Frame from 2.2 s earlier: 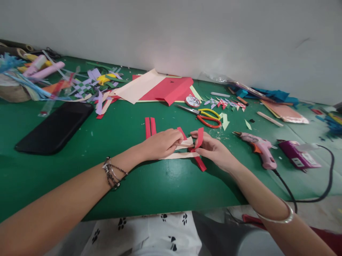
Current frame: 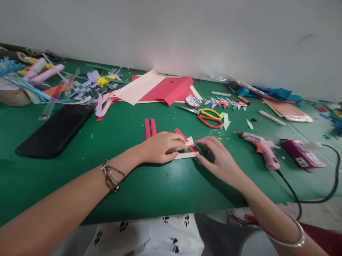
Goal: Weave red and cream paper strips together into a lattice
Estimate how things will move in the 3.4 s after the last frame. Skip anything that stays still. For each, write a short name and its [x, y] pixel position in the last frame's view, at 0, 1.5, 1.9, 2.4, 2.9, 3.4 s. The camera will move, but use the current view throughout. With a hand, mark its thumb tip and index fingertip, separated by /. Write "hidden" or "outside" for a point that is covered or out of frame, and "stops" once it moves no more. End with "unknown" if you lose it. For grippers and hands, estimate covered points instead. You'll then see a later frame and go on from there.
folded red paper strip: [190, 146] [182, 149] [178, 145] [173, 140] [171, 140] [169, 137]
cream paper strip: [186, 143] [181, 144] [180, 141] [179, 141] [178, 140] [176, 137]
cream paper strip: [182, 156] [182, 156] [173, 153] [172, 152] [172, 151] [168, 150]
left hand: [178, 153]/[187, 153] [163, 162]/[177, 150] [164, 164]/[176, 151] [163, 163]/[176, 152] [163, 161]/[172, 147] [162, 162]/[172, 147]
right hand: [198, 153]/[195, 145] [188, 167]/[183, 160] [183, 163]/[178, 157] [182, 160]/[176, 155] [182, 159]/[174, 158] [177, 153]/[173, 155]

